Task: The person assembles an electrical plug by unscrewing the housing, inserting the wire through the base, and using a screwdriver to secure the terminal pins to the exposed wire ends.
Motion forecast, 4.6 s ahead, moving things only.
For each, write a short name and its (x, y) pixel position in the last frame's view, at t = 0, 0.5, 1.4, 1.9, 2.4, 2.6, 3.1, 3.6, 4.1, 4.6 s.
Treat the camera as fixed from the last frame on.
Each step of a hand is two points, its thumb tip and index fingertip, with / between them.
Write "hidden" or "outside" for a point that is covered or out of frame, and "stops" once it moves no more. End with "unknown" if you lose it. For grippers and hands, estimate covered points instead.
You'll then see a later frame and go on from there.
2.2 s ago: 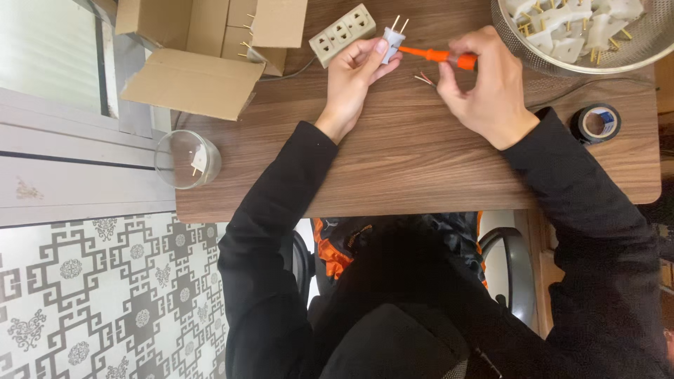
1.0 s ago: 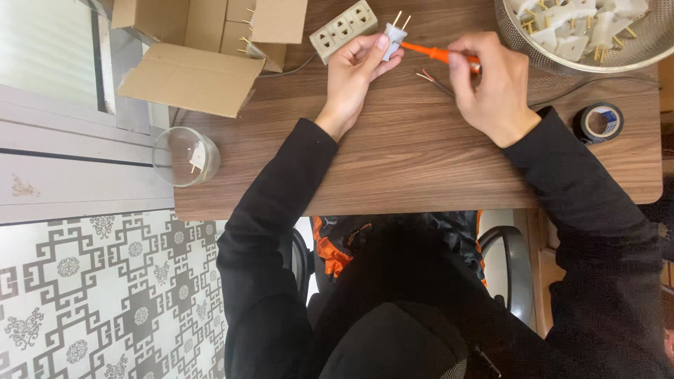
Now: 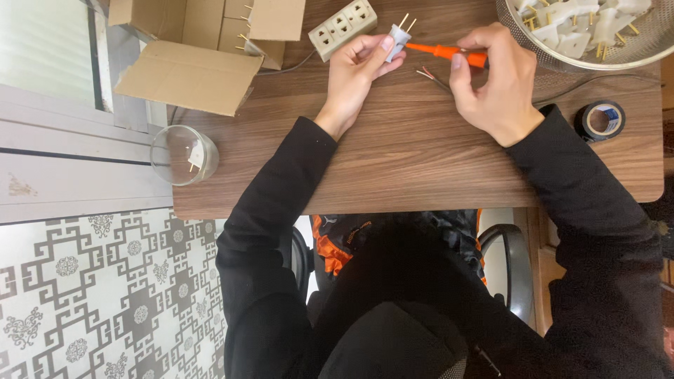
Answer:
orange screwdriver: (445, 53) (446, 53) (450, 42) (459, 37) (456, 32) (464, 41) (479, 32) stops
white plug housing half: (397, 41) (396, 43) (395, 54) (395, 61) (390, 58) (389, 42) (394, 42) (411, 55) (415, 56) (416, 62)
white plug housing half: (395, 42) (394, 44) (394, 56) (394, 63) (389, 60) (388, 44) (393, 44) (407, 57) (410, 58) (407, 72)
small metal screw: hidden (404, 48) (438, 100) stops
left hand: (390, 44)/(397, 41) (392, 44)/(394, 44) (400, 59)/(397, 55) (393, 55)/(389, 65) (384, 47)/(379, 65) (380, 38)/(386, 41) (382, 47)/(390, 41) (409, 71)/(403, 39) (408, 68)/(407, 40) (404, 62)/(408, 51)
right hand: (461, 53)/(468, 45) (469, 50)/(471, 45) (474, 43)/(474, 41) (473, 44)/(474, 43) (461, 48)/(463, 36) (468, 70)/(484, 63) (443, 51)/(457, 37) (407, 68)/(408, 40) (413, 60)/(410, 41) (426, 56)/(416, 46)

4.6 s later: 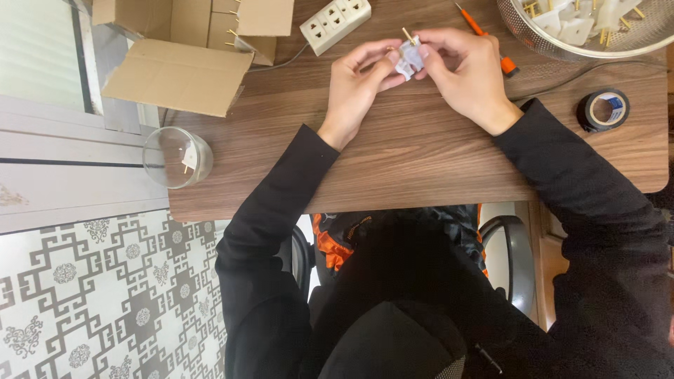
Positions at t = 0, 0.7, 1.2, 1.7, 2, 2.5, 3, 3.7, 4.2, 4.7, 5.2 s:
white plug housing half: (412, 55) (431, 52) (392, 117) (396, 116) (396, 116) (396, 117) (388, 100) stops
white plug housing half: (403, 66) (351, 90) (338, 75) (336, 72) stops
grey cable with stripped wire ends: (432, 70) (432, 70) (432, 70) (432, 70) (432, 70) (432, 70) (432, 70) (431, 68) (423, 84) (422, 91) (421, 92)
brass terminal pin: (408, 36) (433, 29) (382, 107) (383, 107) (383, 107) (384, 108) (374, 93) (366, 74) hidden hidden hidden
left hand: (399, 55)/(403, 43) (349, 68)/(358, 75) (350, 70)/(348, 73) (371, 84)/(369, 81) (385, 94)/(382, 86) (379, 111)/(373, 109) (372, 93)/(366, 92) (361, 76)/(356, 73) (406, 91)/(401, 72) (404, 83)/(400, 84) (400, 88)/(395, 90)
right hand: (422, 49)/(411, 39) (444, 35)/(433, 32) (395, 105)/(383, 100) (425, 59)/(423, 60) (454, 36)/(446, 35) (447, 104)/(454, 98) (454, 47)/(459, 49) (424, 67)/(434, 64) (419, 78)/(425, 81) (415, 84)/(420, 90) (414, 88)/(418, 91)

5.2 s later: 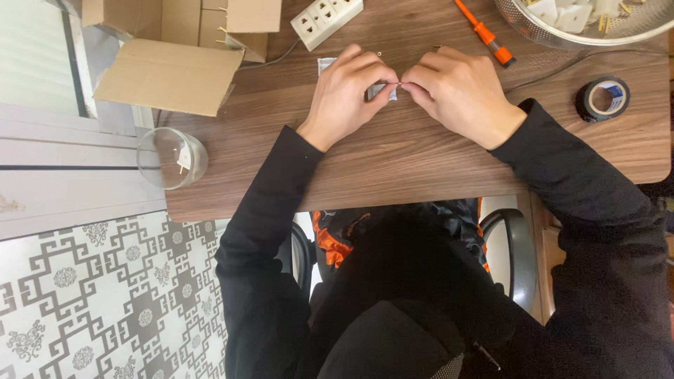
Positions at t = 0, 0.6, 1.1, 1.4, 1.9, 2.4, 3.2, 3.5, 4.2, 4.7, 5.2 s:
grey cable with stripped wire ends: (415, 86) (416, 85) (416, 82) (415, 83) (416, 83) (415, 77) (414, 64) (417, 71) (414, 71) (413, 67) (416, 64)
left hand: (394, 82)/(389, 85) (394, 78)/(389, 82) (393, 75)/(389, 74) (395, 86)/(391, 83) (392, 84)/(388, 85) (388, 76)/(389, 79) (386, 69)/(386, 72) (399, 80)/(396, 46) (403, 76)/(392, 48) (403, 79)/(392, 59) (388, 69)/(387, 49)
right hand: (409, 82)/(413, 85) (406, 81)/(413, 82) (411, 82)/(416, 81) (411, 85)/(414, 83) (412, 82)/(414, 82) (410, 78)/(413, 77) (413, 54)/(413, 55) (405, 70)/(413, 62) (411, 71)/(415, 73) (409, 59)/(414, 60) (413, 54)/(415, 53)

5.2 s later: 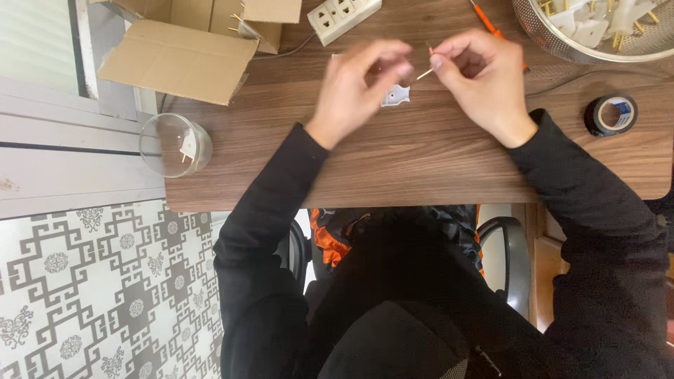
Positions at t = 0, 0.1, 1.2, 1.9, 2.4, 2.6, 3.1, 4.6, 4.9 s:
grey cable with stripped wire ends: (436, 66) (439, 64) (433, 75) (429, 75) (433, 76) (431, 77) stops
brass terminal pin: hidden (378, 66) (382, 58) (404, 69) (412, 62) (411, 59) (413, 61) (415, 68) (415, 67)
left hand: (407, 70)/(407, 50) (382, 57)/(381, 51) (381, 58)/(381, 59) (407, 74)/(410, 61) (413, 72)/(414, 64) (413, 70)/(411, 63) (412, 73)/(413, 61) (410, 72)/(415, 66) (413, 74)/(415, 68)
right hand: (431, 57)/(434, 56) (435, 52)/(436, 55) (430, 71)/(430, 75) (409, 73)/(421, 68) (420, 63)/(422, 67) (418, 65)/(421, 65) (420, 66)/(422, 70) (419, 68)/(422, 79) (419, 67)/(420, 75)

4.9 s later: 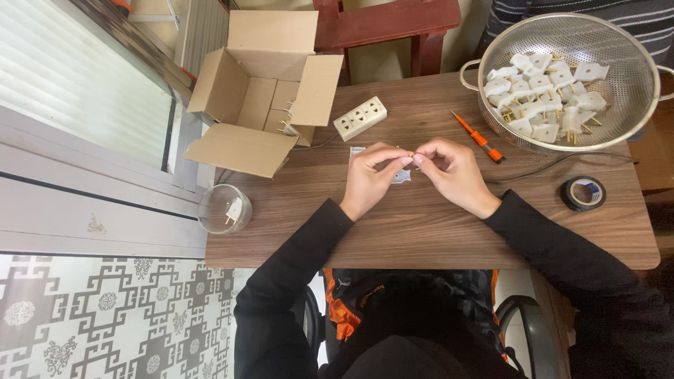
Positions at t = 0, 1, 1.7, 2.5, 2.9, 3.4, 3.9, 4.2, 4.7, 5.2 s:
orange screwdriver: (477, 137) (463, 133) (432, 151) (435, 149) (436, 146) stops
brass terminal pin: (411, 155) (384, 133) (383, 137) (385, 137) (390, 139) (386, 136) stops
left hand: (410, 160)/(411, 156) (386, 142)/(385, 124) (386, 146)/(384, 123) (387, 145)/(387, 133) (389, 145)/(391, 134) (387, 142)/(388, 133) stops
right hand: (416, 156)/(417, 161) (482, 142)/(481, 147) (444, 149)/(437, 150) (443, 146)/(439, 147) (450, 140)/(435, 140) (438, 144)/(436, 140) (437, 146)/(435, 140) (455, 138)/(438, 136) (441, 148)/(445, 133) (451, 135)/(447, 137)

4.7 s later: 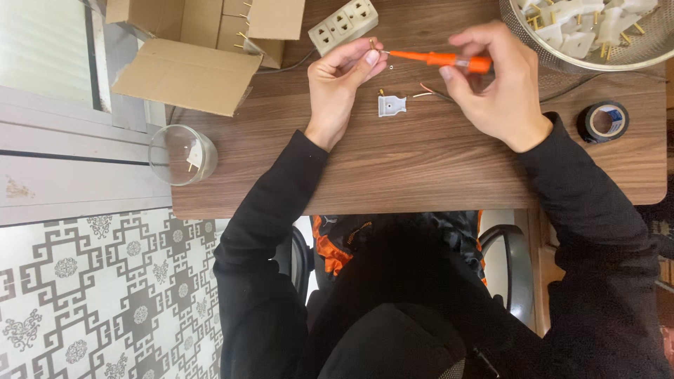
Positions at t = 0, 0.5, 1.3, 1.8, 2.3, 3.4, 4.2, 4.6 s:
orange screwdriver: (437, 59) (442, 60) (440, 81) (433, 110) (434, 75) (490, 52) stops
brass terminal pin: (374, 45) (377, 48) (408, 72) (407, 77) (377, 45) (382, 56) (391, 62) (392, 62)
left hand: (376, 58)/(373, 42) (377, 60)/(376, 45) (409, 83)/(409, 72) (407, 88)/(412, 75) (378, 55)/(378, 44) (390, 64)/(385, 54) (396, 69)/(394, 62) (396, 69)/(393, 62)
right hand: (448, 66)/(456, 44) (463, 48)/(457, 50) (420, 79)/(421, 77) (419, 87)/(415, 83) (439, 77)/(432, 70) (484, 67)/(506, 73) (428, 87)/(432, 86) (433, 78)/(435, 75)

